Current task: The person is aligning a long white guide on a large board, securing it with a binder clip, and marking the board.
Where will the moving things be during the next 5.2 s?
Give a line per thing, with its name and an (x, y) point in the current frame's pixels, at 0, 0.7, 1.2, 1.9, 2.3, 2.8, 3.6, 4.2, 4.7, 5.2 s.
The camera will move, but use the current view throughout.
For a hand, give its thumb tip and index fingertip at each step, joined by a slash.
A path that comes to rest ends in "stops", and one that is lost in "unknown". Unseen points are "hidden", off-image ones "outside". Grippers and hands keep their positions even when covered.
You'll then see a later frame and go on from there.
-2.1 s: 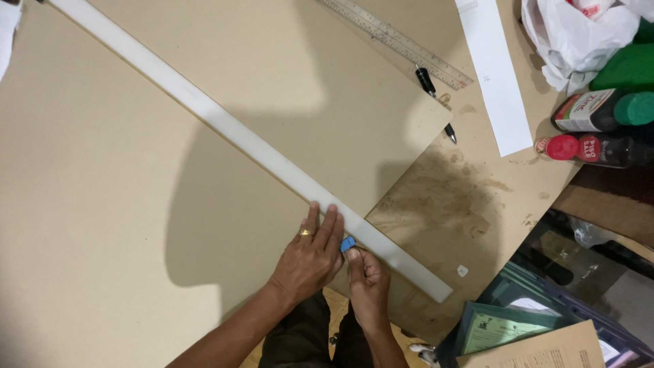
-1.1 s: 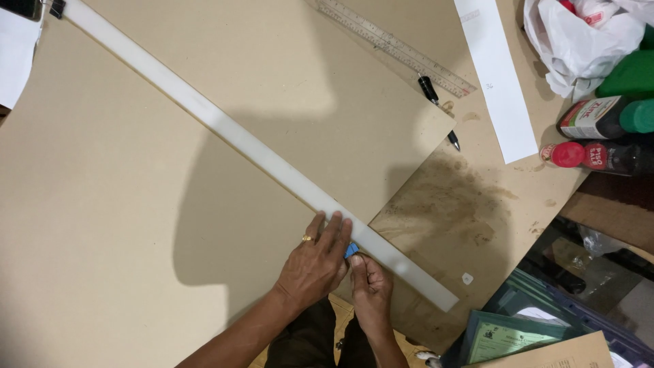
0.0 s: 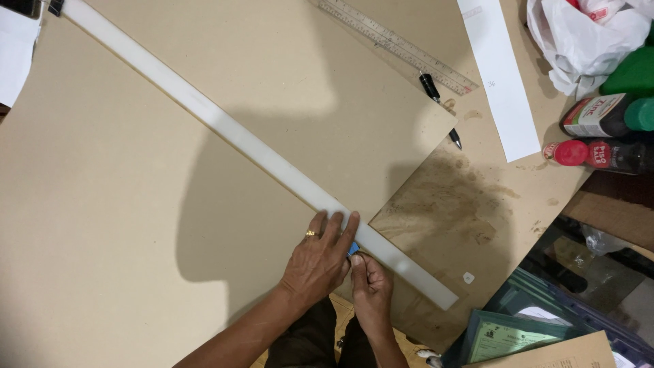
blue binder clip: (354, 248) (354, 248) (353, 249) (356, 254) (438, 222) (425, 218) stops
long white guide strip: (257, 151) (257, 151) (257, 151) (257, 151) (257, 151) (257, 147) (255, 149) (255, 149) (262, 137) (262, 137)
right hand: (355, 257)/(350, 278) (357, 257)/(352, 276) (357, 256)/(351, 277) (360, 266)/(354, 271) (426, 240)/(452, 229) (375, 255)/(385, 237) (377, 254)/(385, 238) (378, 255)/(386, 239) (426, 237)/(452, 222) (431, 224)/(438, 211)

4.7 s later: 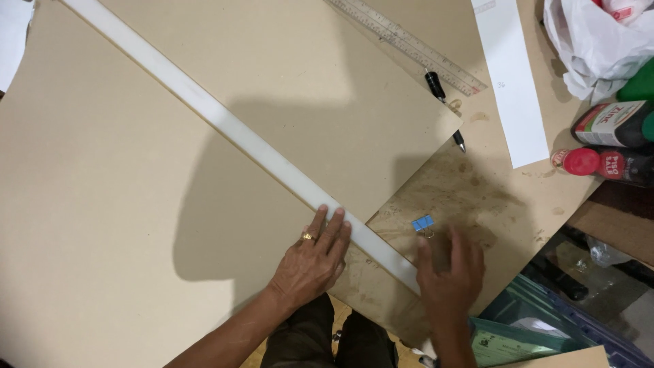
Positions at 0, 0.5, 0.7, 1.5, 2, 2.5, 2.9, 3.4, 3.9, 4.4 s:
blue binder clip: (422, 224) (427, 221) (427, 221) (443, 264) hidden hidden hidden hidden hidden hidden
long white guide strip: (253, 144) (253, 144) (253, 144) (253, 144) (253, 144) (253, 144) (253, 144) (254, 116) (252, 119) (253, 121)
left hand: (342, 253)/(348, 223) (342, 255)/(348, 224) (337, 253)/(347, 225) (338, 258)/(347, 228) (140, 98)/(116, 73) outside/(45, 8) outside outside outside outside
right hand: (423, 242)/(450, 228) (428, 230)/(436, 217) (432, 232)/(437, 216) (445, 252)/(434, 244) (343, 144)/(348, 139) outside outside (104, 39)/(104, 3) (91, 39)/(88, 2) (99, 34)/(89, 0)

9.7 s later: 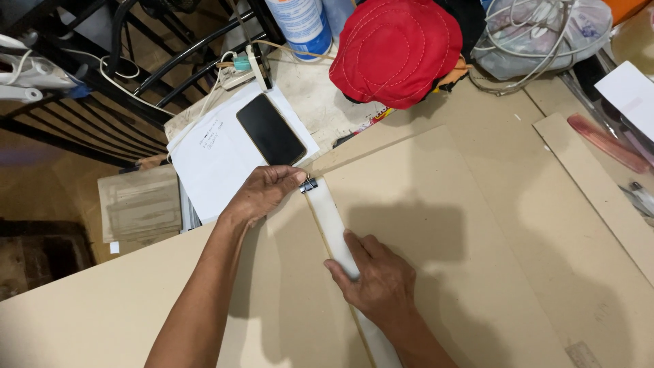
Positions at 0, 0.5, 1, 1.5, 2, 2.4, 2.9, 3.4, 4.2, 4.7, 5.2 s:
left hand: (304, 175)/(308, 179) (304, 176)/(308, 178) (306, 177)/(308, 178) (312, 198)/(302, 172) (311, 211)/(299, 191) (319, 262)/(331, 237) (307, 239)/(303, 215) (305, 166)/(299, 187) (308, 173)/(312, 181) stops

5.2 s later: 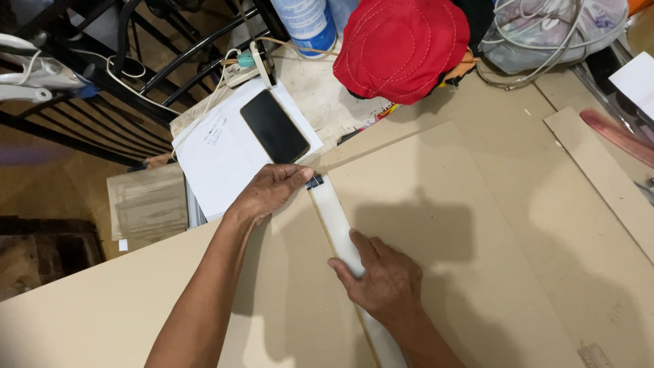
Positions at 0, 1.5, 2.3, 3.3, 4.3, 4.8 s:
left hand: (312, 172)/(317, 178) (314, 172)/(318, 175) (313, 173)/(318, 176) (314, 170)/(318, 175) (317, 193)/(303, 169) (337, 222)/(335, 204)

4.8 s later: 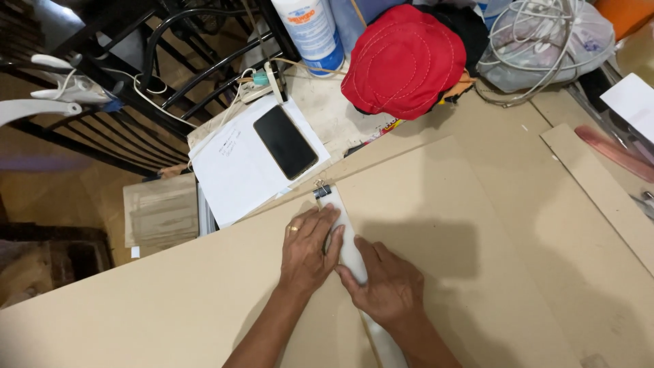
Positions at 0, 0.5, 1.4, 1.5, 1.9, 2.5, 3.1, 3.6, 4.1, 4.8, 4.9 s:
long white guide strip: (373, 324) (377, 331) (381, 349) (381, 349) outside outside outside outside stops
left hand: (339, 229)/(337, 212) (346, 287)/(344, 248) outside outside outside outside outside outside outside outside outside
right hand: (337, 263)/(358, 240) (349, 275)/(360, 239) outside outside outside outside outside outside outside outside outside

